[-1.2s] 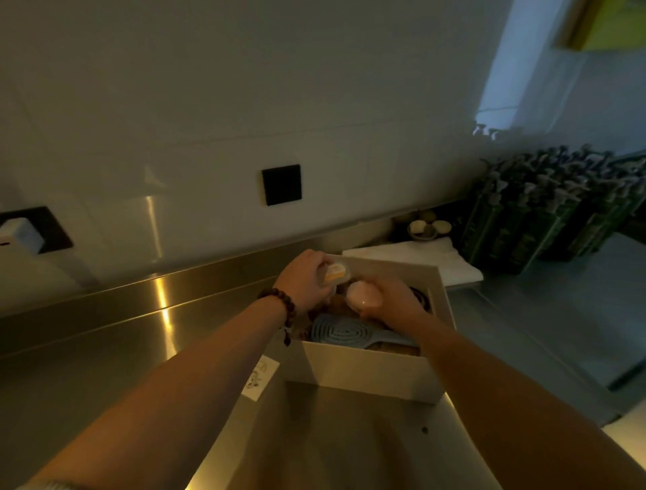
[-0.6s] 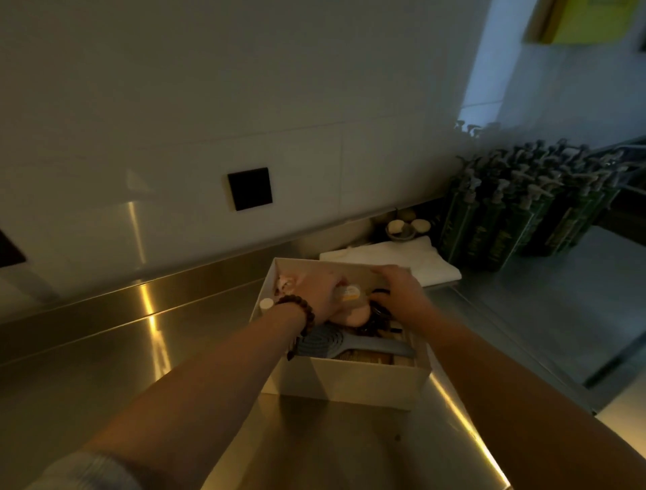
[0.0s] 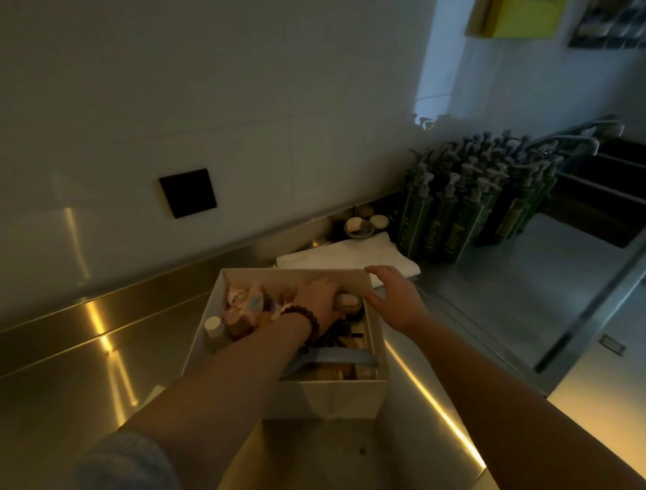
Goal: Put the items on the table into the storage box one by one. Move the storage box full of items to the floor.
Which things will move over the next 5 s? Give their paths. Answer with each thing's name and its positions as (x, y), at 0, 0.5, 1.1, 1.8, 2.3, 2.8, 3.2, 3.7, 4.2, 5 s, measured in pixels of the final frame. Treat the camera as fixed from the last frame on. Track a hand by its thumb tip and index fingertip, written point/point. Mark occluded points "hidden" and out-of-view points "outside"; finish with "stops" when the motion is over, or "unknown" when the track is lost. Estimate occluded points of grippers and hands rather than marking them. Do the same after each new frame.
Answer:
white storage box: (298, 349) (298, 349) (298, 349) (298, 349) (298, 349) (298, 349) (297, 347) (303, 354) (294, 415) outside
white card with cartoon drawing: (154, 394) (154, 394) (159, 428) (147, 374) (279, 315) (271, 332) (271, 332) (271, 351) (258, 421) outside
pink oval case: (305, 323) (305, 323) (305, 323) (305, 323) (305, 323) (305, 323) (305, 323) (306, 328) (294, 381) (283, 484)
small clear case with yellow contents: (348, 302) (349, 300) (351, 297) (351, 297) (351, 297) (351, 297) (351, 297) (349, 299) (335, 332) (327, 395)
left hand: (345, 309)/(341, 289) (257, 282)/(241, 248) (184, 452)/(161, 389) (136, 389)/(147, 363) (261, 316)/(271, 300) (273, 318)/(248, 273) (255, 308)/(229, 285) (250, 335)/(213, 296) (225, 420)/(174, 365) outside
right hand: (363, 291)/(365, 266) (286, 290)/(290, 257) (212, 346)/(216, 307) (229, 348)/(226, 313) (314, 309)/(320, 277) (345, 313)/(363, 272) (346, 328)/(371, 278) (346, 322)/(367, 279) (341, 368)/(351, 313) (349, 457)/(341, 379)

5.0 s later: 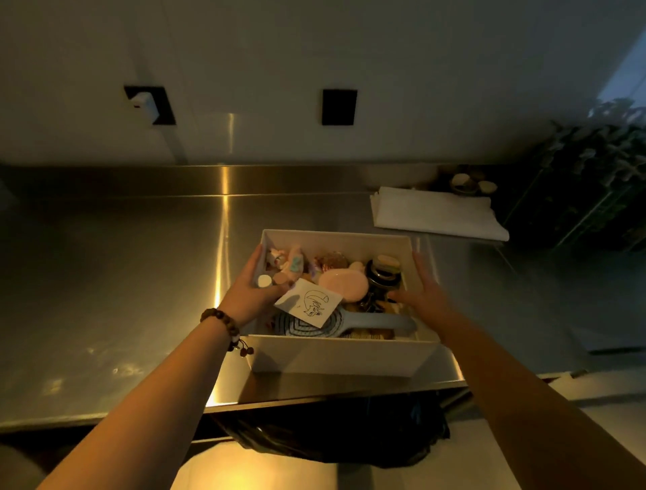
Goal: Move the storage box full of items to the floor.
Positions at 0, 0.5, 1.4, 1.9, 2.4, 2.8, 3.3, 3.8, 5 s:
white storage box: (339, 303) (320, 308) outside outside outside outside outside outside outside
white card with cartoon drawing: (310, 302) (289, 317) outside outside outside outside outside outside outside
pink oval case: (343, 284) (321, 287) outside outside outside outside outside outside outside
small clear case with yellow contents: (387, 264) (361, 255) outside outside outside outside outside outside outside
left hand: (290, 285)/(262, 242) (262, 312)/(221, 261) unknown
right hand: (388, 296)/(402, 249) (366, 290)/(377, 236) outside outside outside outside outside outside outside

